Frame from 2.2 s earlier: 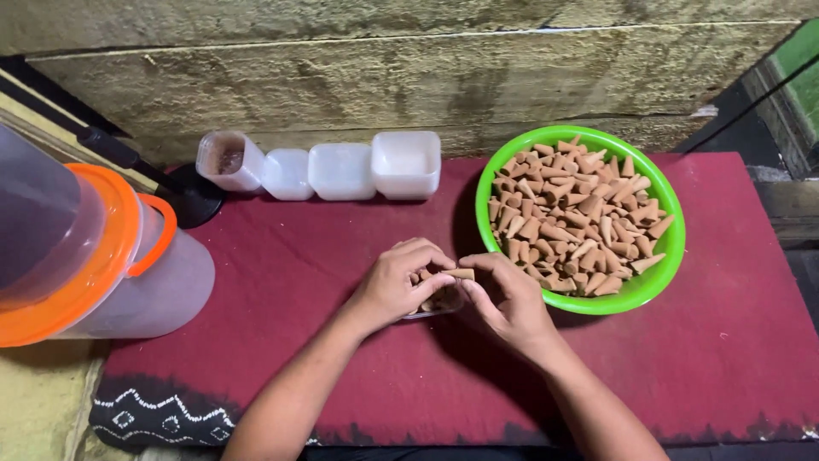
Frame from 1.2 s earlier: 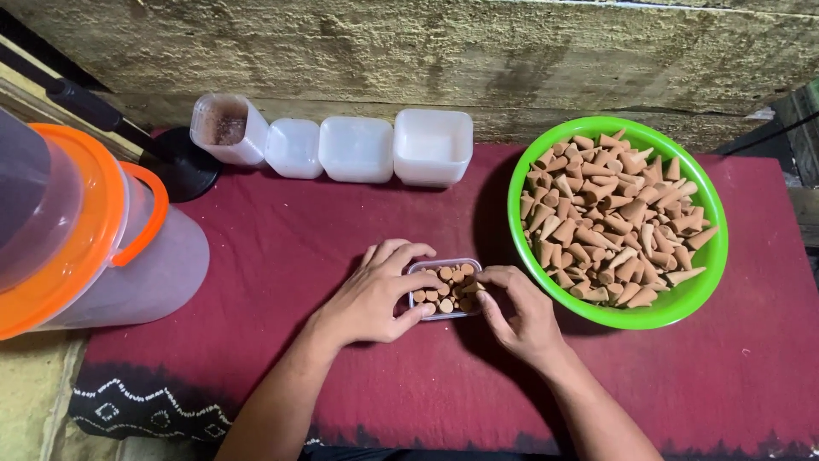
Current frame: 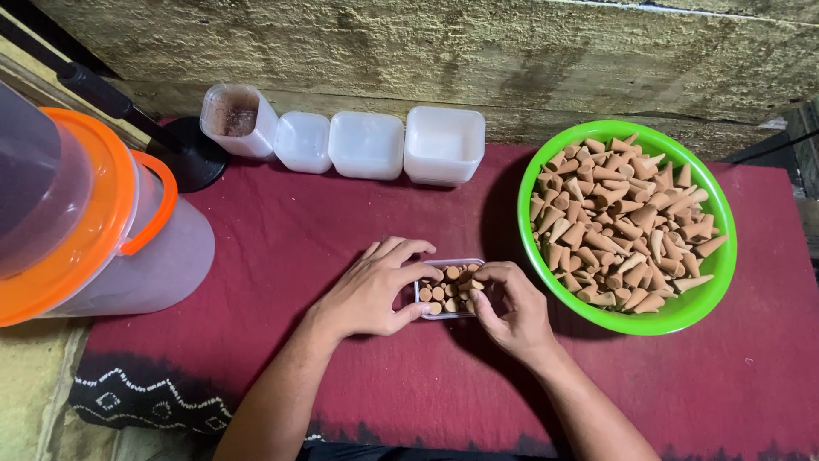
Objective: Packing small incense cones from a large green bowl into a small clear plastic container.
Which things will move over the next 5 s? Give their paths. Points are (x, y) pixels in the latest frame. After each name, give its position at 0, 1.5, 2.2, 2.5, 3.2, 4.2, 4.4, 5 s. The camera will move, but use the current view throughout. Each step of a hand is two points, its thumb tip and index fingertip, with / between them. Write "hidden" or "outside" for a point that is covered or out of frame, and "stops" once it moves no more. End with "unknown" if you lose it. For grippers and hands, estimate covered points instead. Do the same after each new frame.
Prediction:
left hand: (425, 313)/(437, 279) (427, 319)/(438, 282) (425, 314)/(431, 283) (420, 315)/(431, 280) (426, 298)/(440, 264) (479, 250)/(480, 249) (559, 203)/(559, 182) (580, 190)/(575, 174)
right hand: (473, 291)/(476, 274) (448, 283)/(443, 270) (445, 282)/(441, 274) (451, 287)/(447, 286) (467, 302)/(451, 291) (634, 287)/(623, 274) (633, 282)/(624, 270) (630, 279)/(623, 272)

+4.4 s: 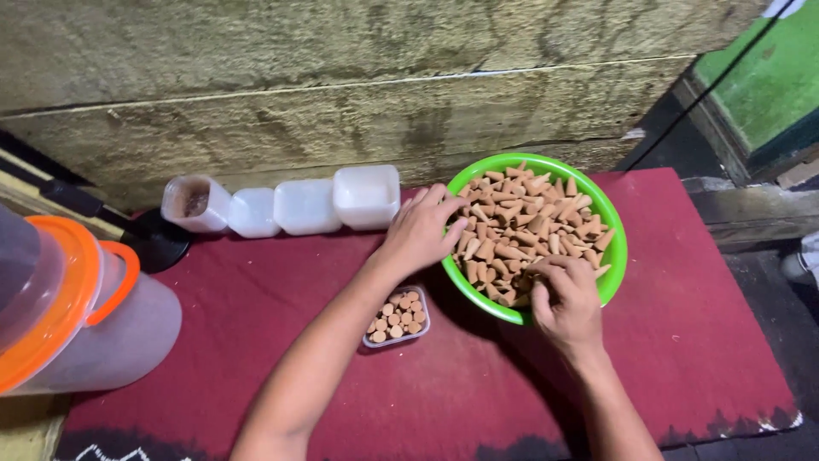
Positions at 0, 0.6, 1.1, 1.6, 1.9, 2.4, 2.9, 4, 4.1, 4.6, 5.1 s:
tan incense cone: hidden (475, 203) (375, 300) hidden hidden hidden hidden hidden hidden hidden hidden
left hand: (465, 223)/(464, 207) (479, 209)/(473, 198) (378, 308)/(380, 294) (368, 321)/(371, 320) (360, 322)/(367, 323) (367, 334)/(379, 326) (367, 338)/(380, 328) (361, 307)/(363, 315) (364, 312)/(369, 315) (370, 330)/(378, 324) (368, 337)/(377, 325)
right hand: (540, 278)/(529, 269) (538, 276)/(529, 271) (455, 327)/(440, 317) (422, 318)/(412, 318) (411, 317)/(399, 311) (414, 336)/(400, 330) (409, 338)/(400, 321) (477, 284)/(461, 277) (485, 262)/(470, 259) (477, 247)/(476, 242) (398, 324)/(388, 302)

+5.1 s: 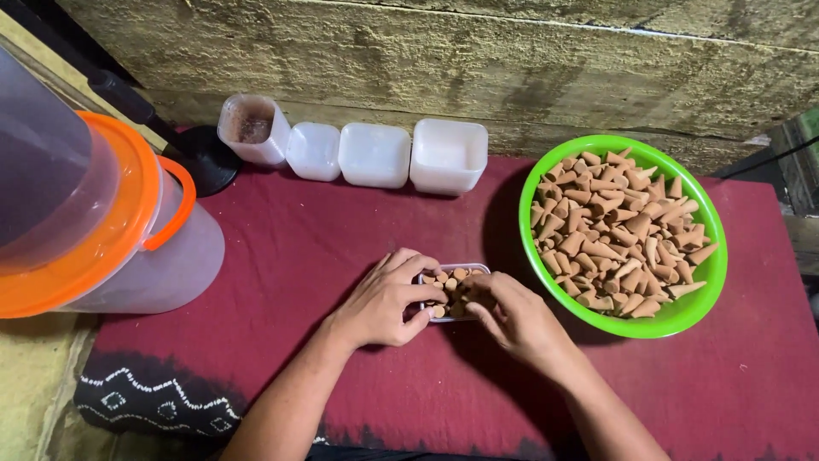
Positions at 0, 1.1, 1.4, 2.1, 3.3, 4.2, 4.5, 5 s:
left hand: (430, 313)/(441, 302) (436, 327)/(436, 303) (436, 327)/(435, 303) (438, 327)/(457, 299) (445, 317)/(450, 303) (432, 318)/(451, 272) (430, 315)/(457, 282) (429, 318)/(455, 292)
right hand: (469, 306)/(462, 281) (448, 304)/(447, 309) (454, 310)/(454, 313) (471, 320)/(462, 297) (470, 321)/(458, 302) (475, 317)/(480, 288) (481, 321)/(494, 295) (478, 323)/(477, 303)

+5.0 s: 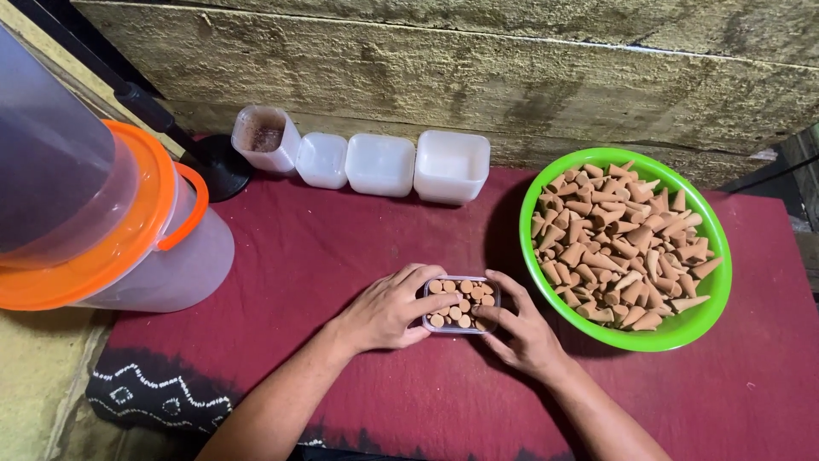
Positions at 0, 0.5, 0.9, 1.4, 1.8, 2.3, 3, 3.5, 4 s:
tan incense cone: hidden hidden hidden hidden hidden hidden (558, 283) (486, 292) hidden
left hand: (428, 324)/(454, 298) (440, 334)/(462, 305) (440, 331)/(460, 305) (436, 288)/(442, 287) (610, 297)/(615, 281) (688, 276)/(678, 282) (557, 289)/(563, 271) (456, 326)/(464, 296) (449, 333)/(452, 307)
right hand: (476, 330)/(476, 309) (473, 329)/(472, 302) (473, 330)/(470, 301) (543, 340)/(541, 321) (677, 293)/(669, 282) (684, 296)/(676, 283) (574, 309)/(574, 274) (490, 296)/(492, 277) (468, 302)/(466, 298)

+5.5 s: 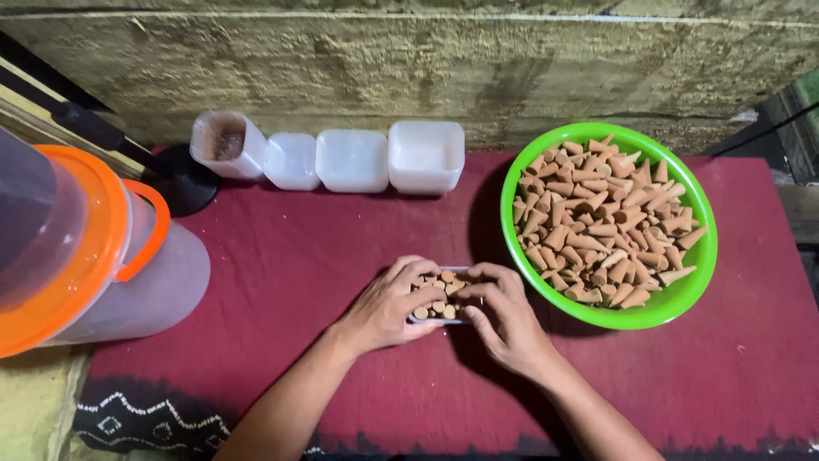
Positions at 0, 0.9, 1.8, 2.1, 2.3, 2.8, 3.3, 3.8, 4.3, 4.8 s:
left hand: (439, 324)/(444, 298) (438, 324)/(448, 297) (443, 317)/(436, 262) (422, 282)/(427, 242) (440, 283)/(432, 262) (440, 281)/(437, 269) (435, 279)/(436, 269) (426, 277)/(435, 262) (418, 281)/(428, 284) (412, 281)/(420, 286)
right hand: (469, 307)/(461, 295) (469, 323)/(469, 300) (467, 286)/(461, 251) (451, 291)/(452, 260) (446, 296)/(449, 263) (445, 296)/(445, 266) (451, 285)/(447, 261) (466, 274)/(454, 255) (456, 291)/(451, 276) (520, 319)/(513, 309)

